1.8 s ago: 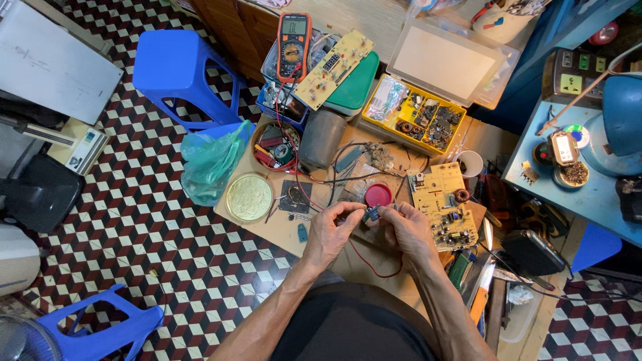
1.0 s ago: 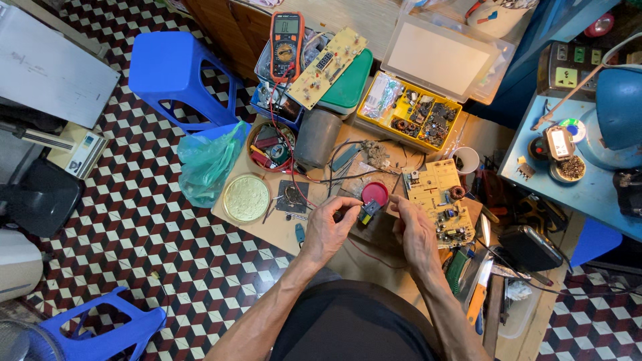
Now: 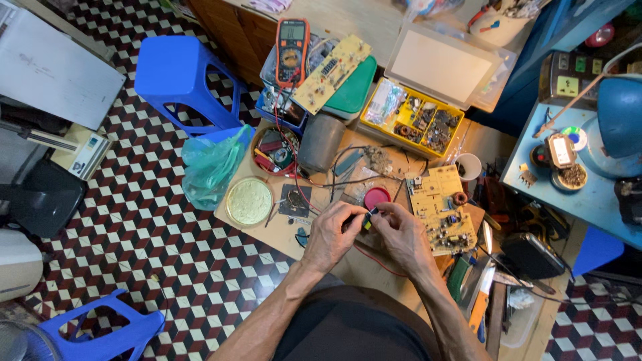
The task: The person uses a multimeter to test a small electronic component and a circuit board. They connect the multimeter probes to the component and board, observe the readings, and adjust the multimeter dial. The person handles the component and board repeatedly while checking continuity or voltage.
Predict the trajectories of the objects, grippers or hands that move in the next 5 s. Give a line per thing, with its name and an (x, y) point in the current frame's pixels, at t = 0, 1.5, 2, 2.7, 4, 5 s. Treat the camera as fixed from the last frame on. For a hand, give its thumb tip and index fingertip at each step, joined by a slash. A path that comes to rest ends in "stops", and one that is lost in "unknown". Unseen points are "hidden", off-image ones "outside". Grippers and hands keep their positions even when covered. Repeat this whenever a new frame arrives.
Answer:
small black multi-pin component: (370, 213) (369, 210) (369, 211) (360, 215) (405, 214) (438, 231)
red multimeter probe: (389, 221) (388, 218) (386, 220) (391, 223) (430, 236) (445, 273)
black multimeter probe: (348, 222) (347, 219) (348, 221) (330, 221) (374, 202) (396, 219)
left hand: (361, 218)/(361, 212) (361, 215)/(360, 210) (362, 215)/(360, 210) (348, 214)/(347, 211) (396, 201)/(396, 200) (421, 220)/(423, 217)
right hand: (375, 218)/(378, 208) (375, 215)/(376, 207) (375, 215)/(375, 208) (381, 215)/(373, 210) (421, 209)/(411, 206) (446, 236)/(440, 238)

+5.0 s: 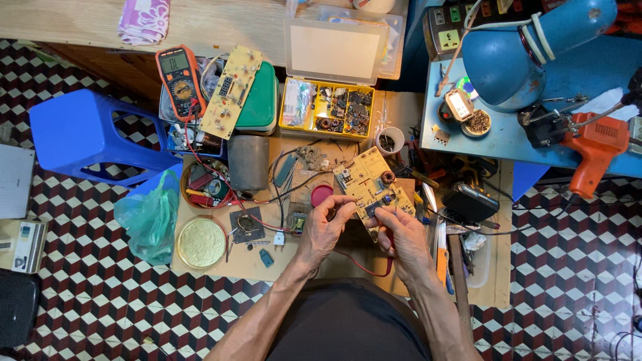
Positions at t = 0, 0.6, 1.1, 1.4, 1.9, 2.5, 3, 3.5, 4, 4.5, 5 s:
black multimeter probe: (332, 213) (336, 215) (339, 215) (340, 216) (340, 215) (341, 217) (346, 213) (350, 219) stops
left hand: (353, 206)/(356, 201) (365, 222)/(361, 203) (367, 221)/(362, 202) (367, 223)/(362, 203) (365, 225)/(364, 205) (366, 225)/(365, 204) (369, 220)/(365, 199) (370, 225)/(370, 206) stops

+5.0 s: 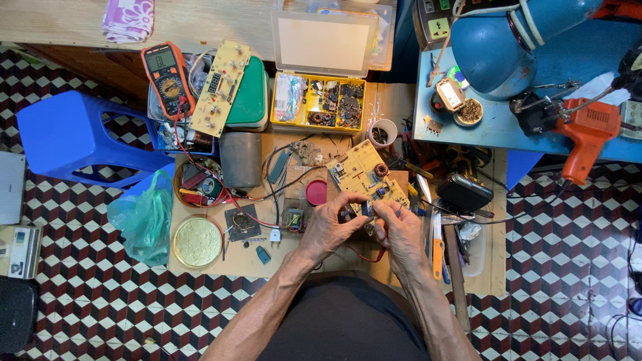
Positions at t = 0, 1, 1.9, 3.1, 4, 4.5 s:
small black multi-pin component: (367, 209) (349, 212) (355, 205) (493, 126) stops
red multimeter probe: (386, 235) (378, 246) hidden hidden (289, 228) (289, 228)
black multimeter probe: (345, 214) (332, 217) (339, 211) hidden (263, 222) (263, 222)
left hand: (368, 218)/(365, 200) (351, 222)/(340, 206) (361, 214)/(354, 192) (426, 145)/(425, 130) (227, 249)/(234, 258) (252, 215)/(249, 217)
right hand: (379, 204)/(375, 210) (367, 217)/(361, 216) (387, 245)/(395, 230) (465, 212)/(470, 203) (346, 250)/(345, 243) (320, 245)/(320, 234)

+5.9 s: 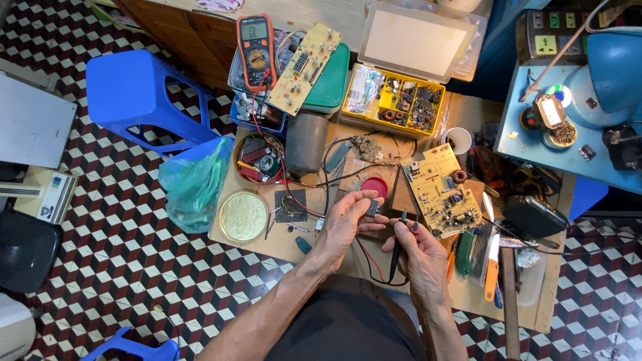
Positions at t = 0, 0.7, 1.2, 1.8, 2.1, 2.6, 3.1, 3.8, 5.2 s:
small black multi-pin component: (372, 208) (429, 182) (488, 161) (481, 161) (481, 163) (461, 176) (444, 175) (440, 176) (415, 171)
red multimeter probe: (411, 231) (457, 249) (487, 211) (478, 211) (475, 216) (451, 225) (438, 220) (432, 221) (419, 200)
black multimeter probe: (397, 246) (431, 261) (462, 231) (453, 227) (451, 225) (430, 234) (418, 232) (408, 232) (400, 215)
left hand: (364, 198)/(375, 194) (421, 184)/(423, 172) (472, 142)/(478, 158) (470, 157)/(473, 161) (463, 169)/(464, 164) (443, 182)/(444, 176) (435, 184)/(427, 183) (433, 189)/(424, 180) (412, 185)/(411, 174)
right hand: (403, 226)/(391, 221) (454, 236)/(441, 231) (499, 202)/(498, 186) (485, 194)/(474, 190) (485, 196)/(468, 196) (455, 210)/(442, 209) (440, 207)/(428, 209) (434, 204)/(423, 210) (422, 191)/(417, 182)

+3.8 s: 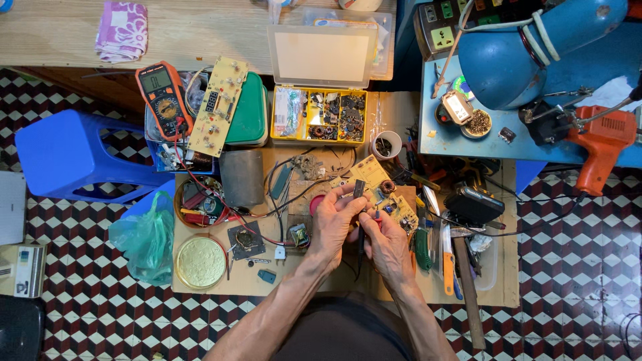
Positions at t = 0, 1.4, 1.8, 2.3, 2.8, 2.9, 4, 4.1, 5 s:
small black multi-pin component: (359, 190) (342, 186) (325, 202) (313, 215) (308, 209) (310, 214) (328, 224) (325, 227) (321, 232)
red multimeter probe: (379, 223) (362, 203) (351, 216) (341, 229) (325, 235) (330, 240) (350, 241) (349, 243) (344, 260)
black multimeter probe: (361, 237) (347, 220) (338, 236) (318, 254) (312, 251) (311, 257) (295, 241) (294, 244) (295, 246)
left hand: (360, 200)/(354, 189) (343, 198)/(342, 185) (326, 213)/(326, 197) (313, 228)/(314, 213) (308, 223)/(311, 209) (309, 227)/(312, 212) (311, 234)/(315, 229) (311, 237)/(315, 230) (311, 240)/(313, 234)
right hand: (366, 214)/(358, 220) (359, 198)/(354, 189) (346, 210)/(343, 201) (335, 220)/(333, 211) (324, 223)/(318, 214) (330, 225)/(324, 217) (336, 222)/(339, 222) (335, 223)/(338, 223) (331, 228)/(335, 232)

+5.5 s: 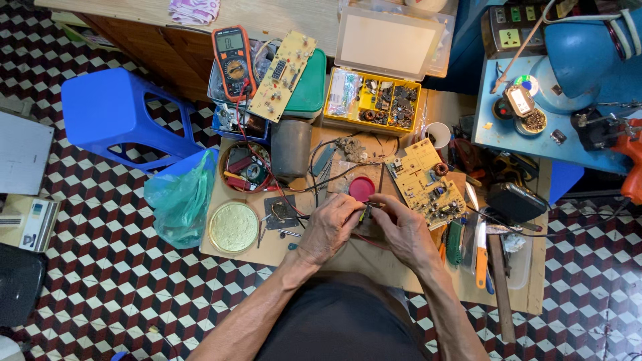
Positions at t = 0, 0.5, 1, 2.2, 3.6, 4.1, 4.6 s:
red multimeter probe: (389, 216) (385, 215) (376, 208) (377, 213) (351, 234) stops
black multimeter probe: (350, 216) (351, 216) (343, 210) (339, 208) (334, 205) stops
left hand: (359, 215)/(360, 204) (362, 220)/(364, 210) (354, 212)/(355, 201) (353, 210)/(355, 204) (351, 201)/(351, 197) stops
right hand: (374, 213)/(372, 200) (375, 212)/(374, 204) (367, 201)/(366, 196) (368, 206)/(366, 200) (369, 209)/(374, 187) (363, 210)/(370, 198) (361, 210)/(367, 198)

